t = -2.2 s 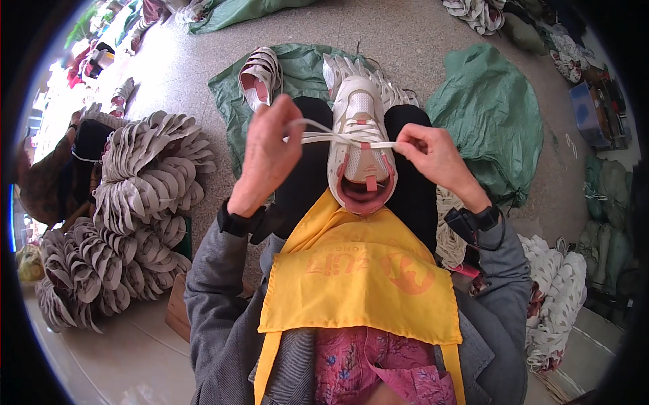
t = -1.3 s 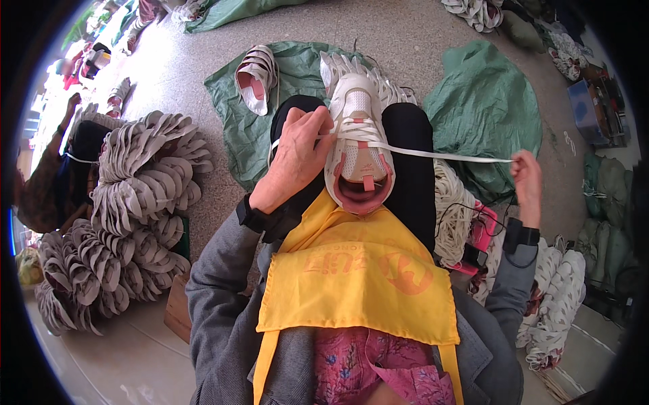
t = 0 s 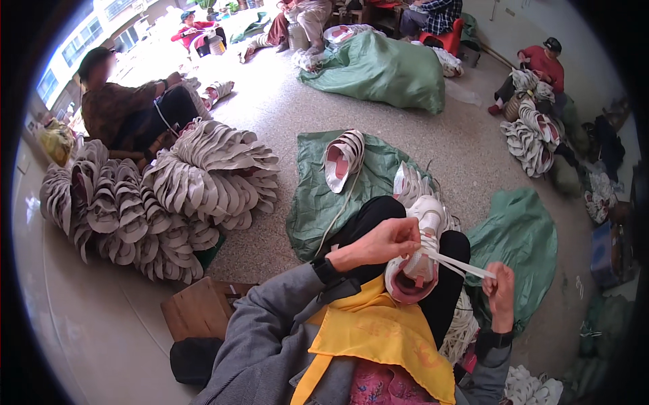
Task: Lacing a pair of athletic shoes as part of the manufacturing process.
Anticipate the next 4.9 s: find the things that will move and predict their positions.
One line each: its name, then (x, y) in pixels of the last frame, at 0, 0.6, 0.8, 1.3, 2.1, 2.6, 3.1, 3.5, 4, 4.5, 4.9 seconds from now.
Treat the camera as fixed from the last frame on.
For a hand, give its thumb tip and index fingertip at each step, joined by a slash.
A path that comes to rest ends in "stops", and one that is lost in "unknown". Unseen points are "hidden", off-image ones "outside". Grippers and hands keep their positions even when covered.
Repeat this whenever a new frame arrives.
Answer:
white and pink sneaker: (419, 251) (423, 234) (423, 233) (419, 237) (419, 250) stops
white shoelace: (436, 256) (443, 261) (444, 260) (428, 253) (426, 253) (425, 252) (424, 252) (420, 250) stops
left hand: (419, 248)/(415, 247) (429, 260)/(427, 256) (430, 262)/(428, 257) (429, 265)/(427, 259) (405, 280)/(417, 269) (402, 278)/(412, 273) (402, 277)/(409, 273) (407, 270)/(409, 265) (410, 248)/(412, 244) stops
right hand: (496, 260)/(492, 280) (507, 268)/(499, 288) (489, 265)/(485, 273) (432, 267)/(432, 259) (434, 262)/(437, 264) (430, 259)/(433, 261) (425, 257)/(425, 258) (420, 251)/(418, 254) stops

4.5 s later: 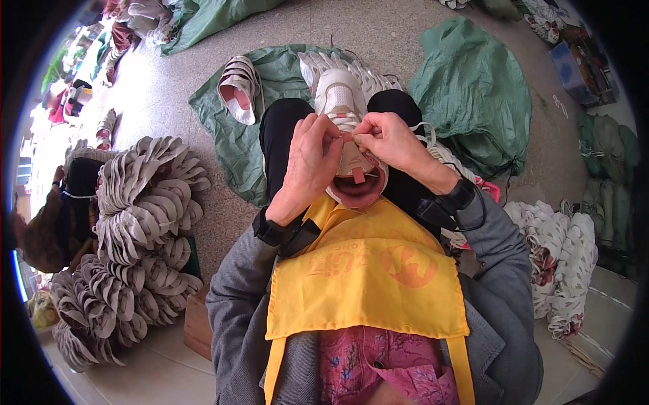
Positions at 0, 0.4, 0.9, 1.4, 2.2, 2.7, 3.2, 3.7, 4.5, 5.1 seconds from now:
left hand: (335, 138)/(332, 135) (337, 136)/(333, 134) (332, 134)/(329, 135) (256, 141)/(252, 143) (271, 167)/(264, 148) (293, 159)/(283, 160) (293, 156)/(286, 156) (264, 166)/(256, 167) (182, 183)/(177, 185) (165, 194)/(161, 196)
right hand: (355, 138)/(354, 138) (354, 139)/(353, 140) (357, 141)/(354, 137) (379, 135)/(375, 131) (387, 137)/(383, 132) (428, 133)/(430, 130) (430, 127)/(433, 124) (449, 128)/(451, 125) (490, 127)/(490, 125) (498, 127)/(496, 124)

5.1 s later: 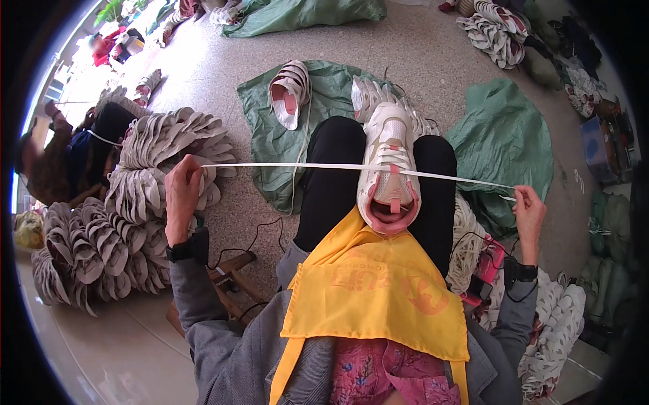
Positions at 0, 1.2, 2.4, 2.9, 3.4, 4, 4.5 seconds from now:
left hand: (200, 168)/(195, 169) (190, 157)/(187, 154) (344, 190)/(337, 190) (348, 177)/(341, 178) (351, 177)/(345, 178) (362, 166)/(354, 169) (359, 171)/(355, 170)
right hand: (518, 192)/(518, 189) (521, 196)/(521, 196) (449, 185)/(441, 183) (420, 181)/(417, 177) stops

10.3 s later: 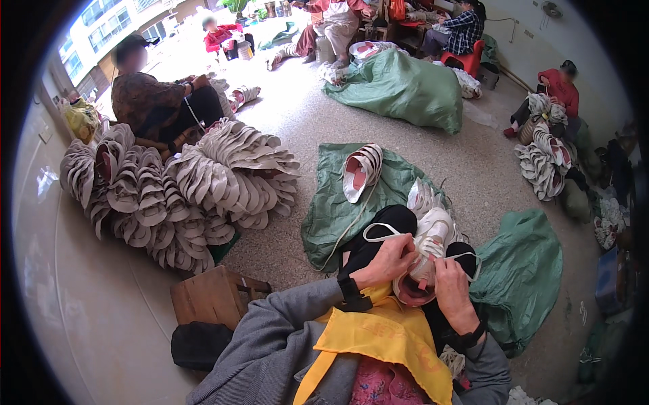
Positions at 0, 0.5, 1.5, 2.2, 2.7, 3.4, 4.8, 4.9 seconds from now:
left hand: (417, 253)/(410, 251) (416, 253)/(411, 252) (416, 254)/(411, 252) (397, 236)/(389, 232) (250, 105)/(250, 109) (402, 244)/(393, 240) (414, 265)/(414, 254) (414, 265)/(414, 254)

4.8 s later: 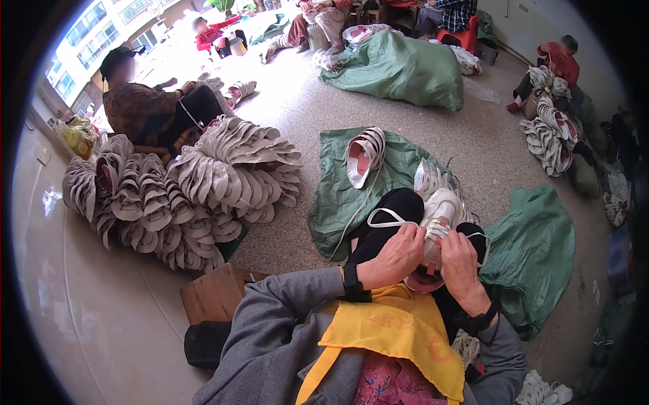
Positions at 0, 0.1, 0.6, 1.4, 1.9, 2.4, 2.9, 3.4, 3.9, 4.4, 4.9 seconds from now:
right hand: (444, 250)/(446, 248) (445, 250)/(446, 248) (435, 250)/(439, 247) (426, 246)/(427, 244) (425, 247)/(427, 245) (426, 247)/(428, 245) (428, 247)/(429, 244) (427, 247)/(429, 243) (426, 248)/(428, 242) (495, 217)/(516, 198) (538, 239)/(551, 239)

